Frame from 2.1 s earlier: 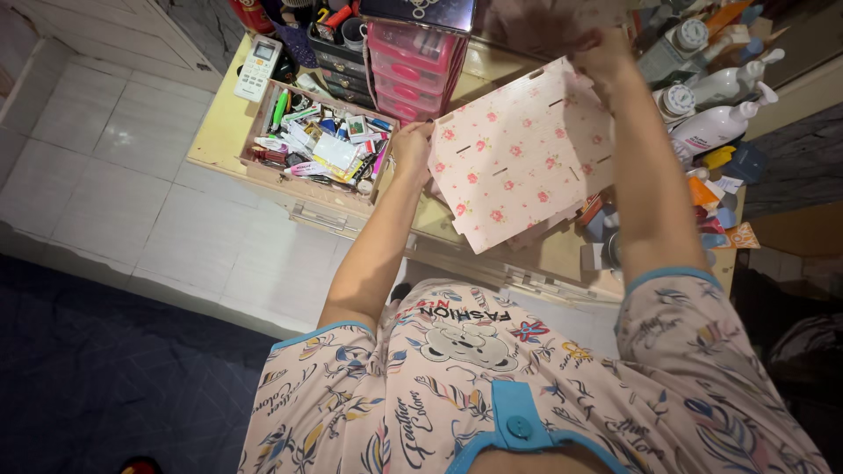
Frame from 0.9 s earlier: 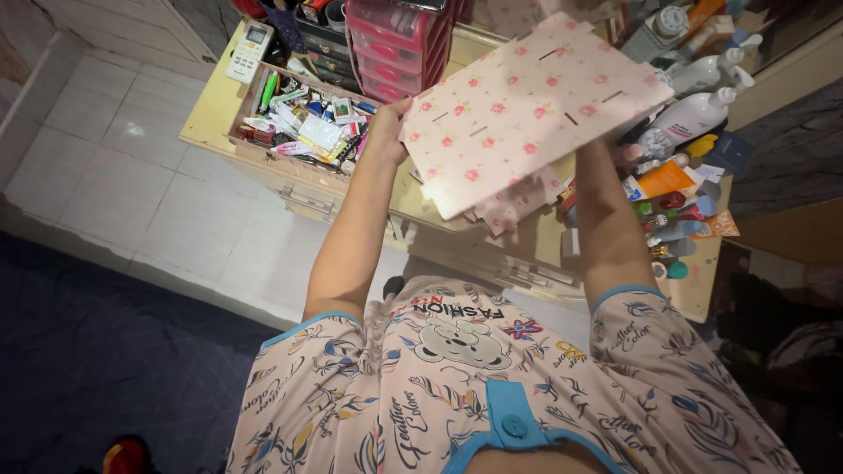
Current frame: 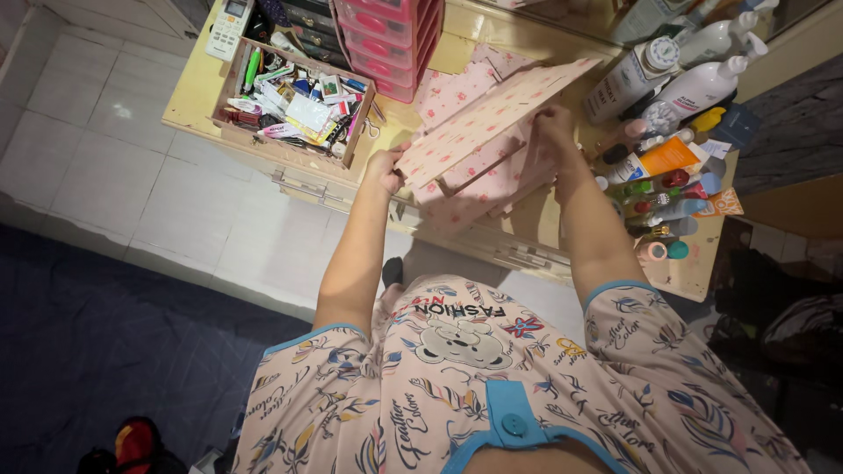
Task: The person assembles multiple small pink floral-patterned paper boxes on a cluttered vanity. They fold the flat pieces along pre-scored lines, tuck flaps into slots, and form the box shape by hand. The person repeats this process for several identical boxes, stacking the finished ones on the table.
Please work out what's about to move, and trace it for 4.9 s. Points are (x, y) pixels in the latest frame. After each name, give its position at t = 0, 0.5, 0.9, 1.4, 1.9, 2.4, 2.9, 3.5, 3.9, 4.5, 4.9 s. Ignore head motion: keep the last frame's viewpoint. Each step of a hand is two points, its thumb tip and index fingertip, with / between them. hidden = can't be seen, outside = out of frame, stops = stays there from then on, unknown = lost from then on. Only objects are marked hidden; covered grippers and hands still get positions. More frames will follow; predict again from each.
large pink floral slotted panel: (498, 118) (481, 103) (482, 89) (468, 84) (454, 87) (477, 100) (474, 111) (474, 113) (468, 119) (463, 125) (463, 126)
long pink floral tabbed panel: hidden (541, 171) (541, 171) (537, 143) (557, 119) (607, 76) (580, 136) (524, 172) (524, 172) (520, 175) (518, 175)
left hand: (403, 153)/(412, 141) (402, 151)/(412, 146) (416, 155)/(417, 133) (409, 144)/(414, 141) (403, 146)/(402, 140) (426, 163)/(429, 160) (438, 173)/(438, 176) (436, 181)/(437, 183) (436, 185)/(433, 186) (431, 189)/(431, 194) (430, 192)/(431, 192)
right hand: (537, 115)/(531, 114) (554, 77)/(547, 48) (551, 55)/(550, 41) (550, 119)/(543, 111) (576, 96)/(573, 92) (652, 54)/(657, 47) (626, 157)/(626, 151) (545, 206)/(547, 202) (542, 208)/(545, 203) stops

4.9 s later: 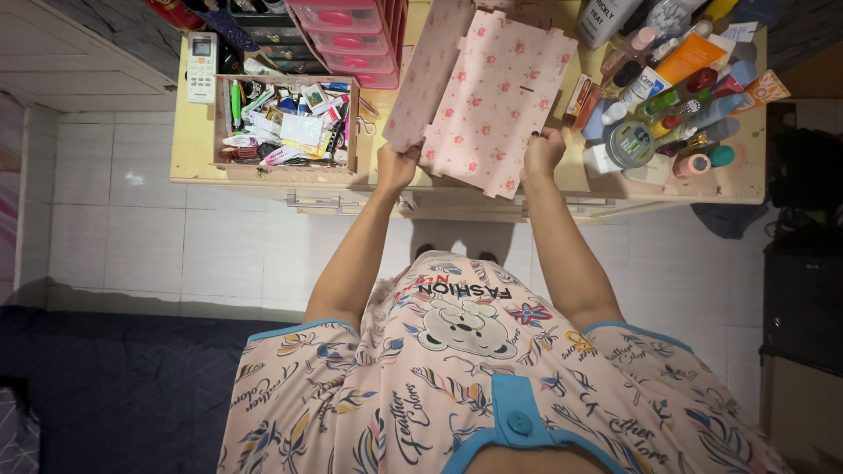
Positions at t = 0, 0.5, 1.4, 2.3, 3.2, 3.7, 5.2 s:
large pink floral slotted panel: (428, 68) (426, 69) (464, 46) (507, 89) (495, 104) (498, 110) (507, 100)
left hand: (414, 146)/(416, 146) (412, 148)/(414, 146) (411, 126)/(410, 116) (417, 99)/(424, 89) (413, 107)/(418, 96) (419, 108)/(425, 99) (425, 103)/(419, 103)
right hand: (532, 136)/(533, 131) (528, 136)/(530, 129) (516, 136)/(522, 126) (579, 112)/(561, 101) outside outside (452, 101)/(450, 100)

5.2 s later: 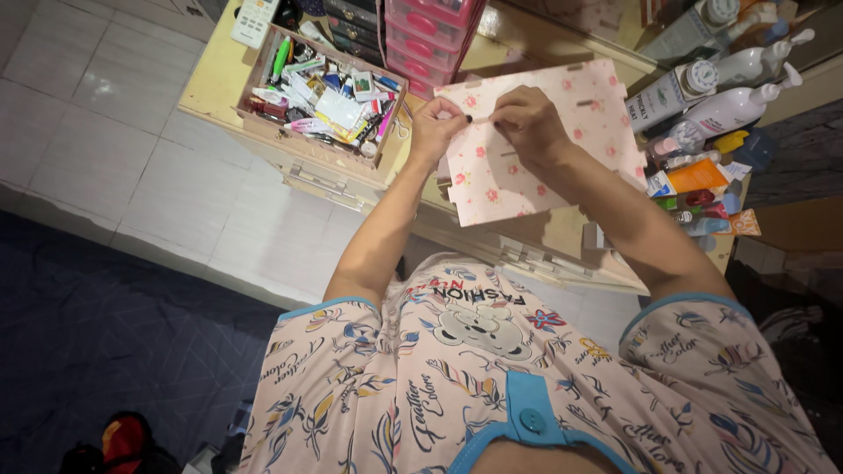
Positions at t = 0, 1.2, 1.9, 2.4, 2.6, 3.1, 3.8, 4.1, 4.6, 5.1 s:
large pink floral slotted panel: (540, 142) (529, 146) (533, 139) (530, 140) (530, 138) (531, 140) (535, 145) (535, 141) (532, 136) (552, 125)
left hand: (466, 120)/(461, 119) (466, 120)/(461, 118) (467, 112)/(460, 110) (465, 114)/(459, 112) (465, 112)/(459, 111) (463, 113)/(456, 111) (465, 114)/(460, 113) (464, 113)/(458, 111) (461, 110)/(454, 105) (459, 102)/(454, 93)

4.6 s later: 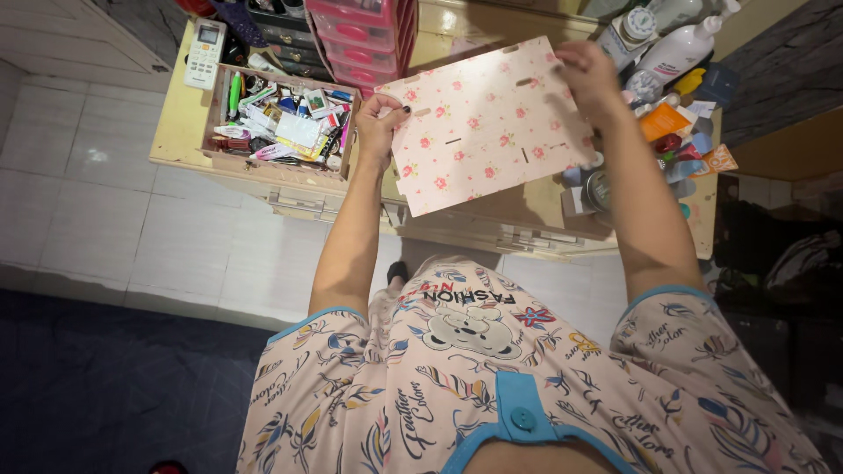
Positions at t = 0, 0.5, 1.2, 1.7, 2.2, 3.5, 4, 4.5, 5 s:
large pink floral slotted panel: (482, 125) (503, 110) (471, 74) (461, 81) (447, 76) (410, 71) (372, 94) (363, 103) (354, 104)
long pink floral tabbed panel: hidden (483, 169) (468, 151) (463, 153) (458, 150) (449, 142) (420, 162) (415, 167) (413, 164)
small square pink floral panel: hidden hidden hidden hidden hidden (517, 75) (502, 85) (531, 81) (546, 76)
left hand: (407, 112)/(398, 108) (405, 103)/(399, 95) (391, 116)/(406, 108) (378, 127)/(391, 117) (392, 135)/(385, 120) (360, 134)/(359, 125) (330, 166)/(330, 159) (324, 171)/(323, 161) (320, 175)/(319, 161)
right hand: (558, 75)/(559, 56) (548, 116)/(545, 105) (535, 120)/(537, 115) (528, 122)/(529, 115) (525, 119)/(525, 109) (541, 103)/(544, 92) (533, 108)/(549, 90) (579, 69)/(581, 59) (597, 63)/(597, 50)

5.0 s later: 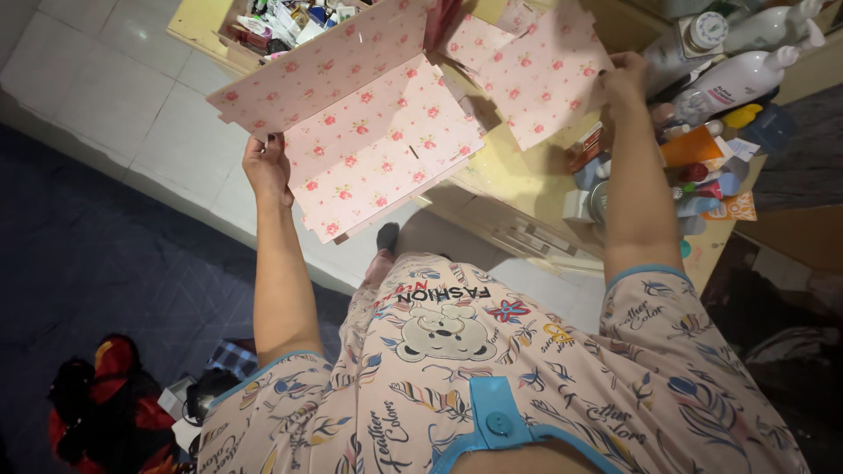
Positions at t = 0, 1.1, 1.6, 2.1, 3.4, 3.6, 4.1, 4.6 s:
large pink floral slotted panel: (324, 66) (345, 64) (358, 64) (363, 67) (400, 62) (399, 62) (400, 62) (407, 63)
long pink floral tabbed panel: (381, 146) (397, 140) (399, 148) (400, 150) (459, 186) (464, 185) (458, 188) hidden
small square pink floral panel: (547, 76) (555, 47) (520, 54) (527, 65) (397, 151) (393, 152) (390, 151) (393, 145)
left hand: (275, 138)/(274, 123) (297, 130)/(298, 123) (302, 127)/(305, 122) (306, 129)/(310, 125) (330, 130)/(334, 121) (331, 130)/(334, 123) (335, 132)/(338, 122) (304, 113)/(320, 107)
right hand: (602, 75)/(605, 60) (612, 57)/(617, 34) (589, 29)/(576, 28) (591, 44)/(581, 39) (430, 109)/(428, 82) (426, 110)/(423, 84) (422, 111)/(420, 83) (426, 108)/(425, 78)

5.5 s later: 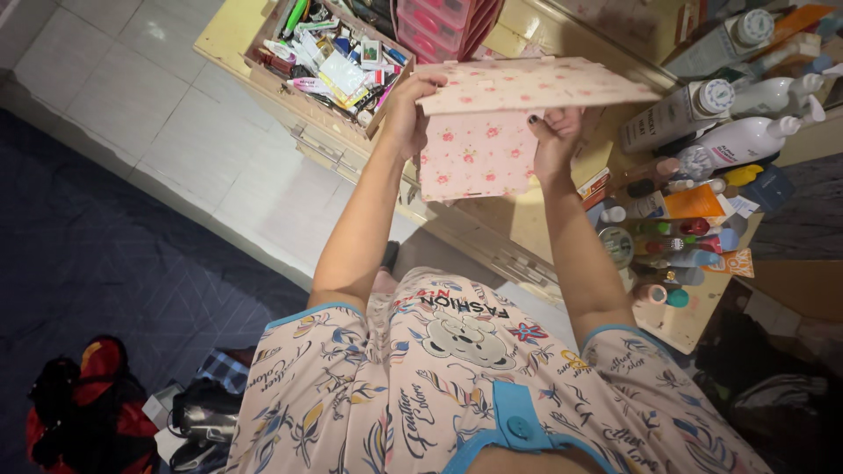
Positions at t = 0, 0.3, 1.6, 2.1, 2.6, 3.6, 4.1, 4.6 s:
large pink floral slotted panel: (529, 84) (513, 80) (503, 95) (517, 109) (518, 110) (510, 104) stops
left hand: (431, 90)/(444, 79) (419, 93)/(428, 84) (428, 102)/(436, 96) stops
right hand: (533, 122)/(551, 97) (525, 119)/(529, 114) unknown

